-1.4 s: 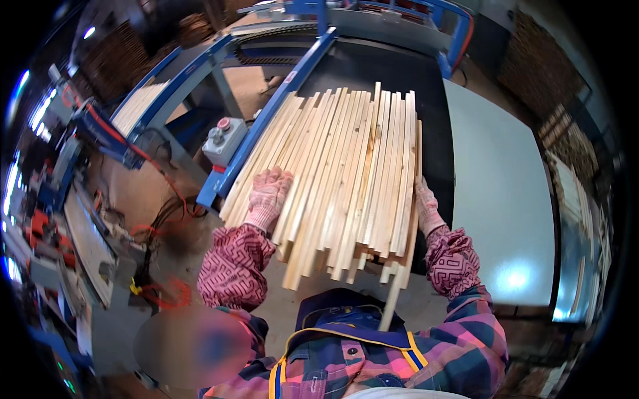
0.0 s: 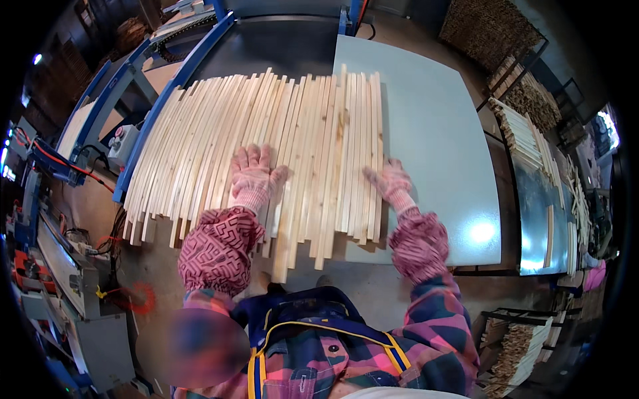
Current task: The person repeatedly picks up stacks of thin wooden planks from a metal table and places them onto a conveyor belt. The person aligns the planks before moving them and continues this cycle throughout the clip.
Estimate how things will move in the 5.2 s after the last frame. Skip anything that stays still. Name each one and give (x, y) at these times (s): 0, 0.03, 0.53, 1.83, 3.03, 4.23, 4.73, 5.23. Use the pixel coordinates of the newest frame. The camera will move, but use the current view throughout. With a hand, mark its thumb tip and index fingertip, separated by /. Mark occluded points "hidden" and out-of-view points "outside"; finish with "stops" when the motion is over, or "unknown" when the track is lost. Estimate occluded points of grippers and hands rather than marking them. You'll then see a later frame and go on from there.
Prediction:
wide stack of thin wooden planks: (245, 158) (245, 158) (235, 155) (258, 52) (258, 52) (258, 52) hidden hidden
small bundle of thin wooden planks: (359, 155) (357, 154) (356, 151) (376, 163) (346, 141) stops
left hand: (285, 171)/(264, 150) (284, 170)/(264, 150) (284, 168)/(267, 150) (181, 146)/(174, 128) (222, 101)/(204, 75) (511, 183)/(503, 175) (498, 131)/(489, 125) (500, 130)/(490, 128)
right hand: (366, 173)/(383, 153) (364, 169)/(384, 152) (329, 175)/(335, 156) (343, 201)/(353, 202) (419, 264)/(425, 256) (518, 267)/(515, 266) (516, 190)/(514, 190) (510, 178)/(512, 182)

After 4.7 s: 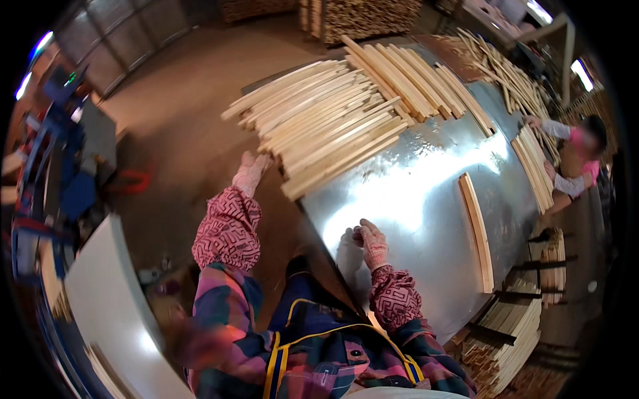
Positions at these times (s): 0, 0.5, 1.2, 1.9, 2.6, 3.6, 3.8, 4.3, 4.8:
small bundle of thin wooden planks: (108, 373) (108, 373) (108, 373) (108, 373) (108, 373) (108, 373) (297, 162) (225, 204) (168, 242)
stack of thin wooden planks: (329, 135) (336, 136) (357, 146) (390, 175) (285, 160) (337, 141) (347, 137) (285, 175) (218, 220)
left hand: (261, 159)/(248, 154) (269, 145)/(259, 151) (326, 130)/(327, 128) (355, 145)/(352, 147) (252, 184)/(240, 181) (293, 180)/(273, 189) (307, 183)/(287, 202) (235, 227)/(219, 240) (197, 248)/(186, 241)
right hand: (363, 228)/(363, 222) (352, 195)/(363, 192) (383, 170)/(388, 172) (398, 203)/(397, 201) (330, 135)/(315, 136) (364, 111)/(354, 116) (375, 109)/(365, 113) (330, 137)/(319, 143) (254, 182)/(255, 171)

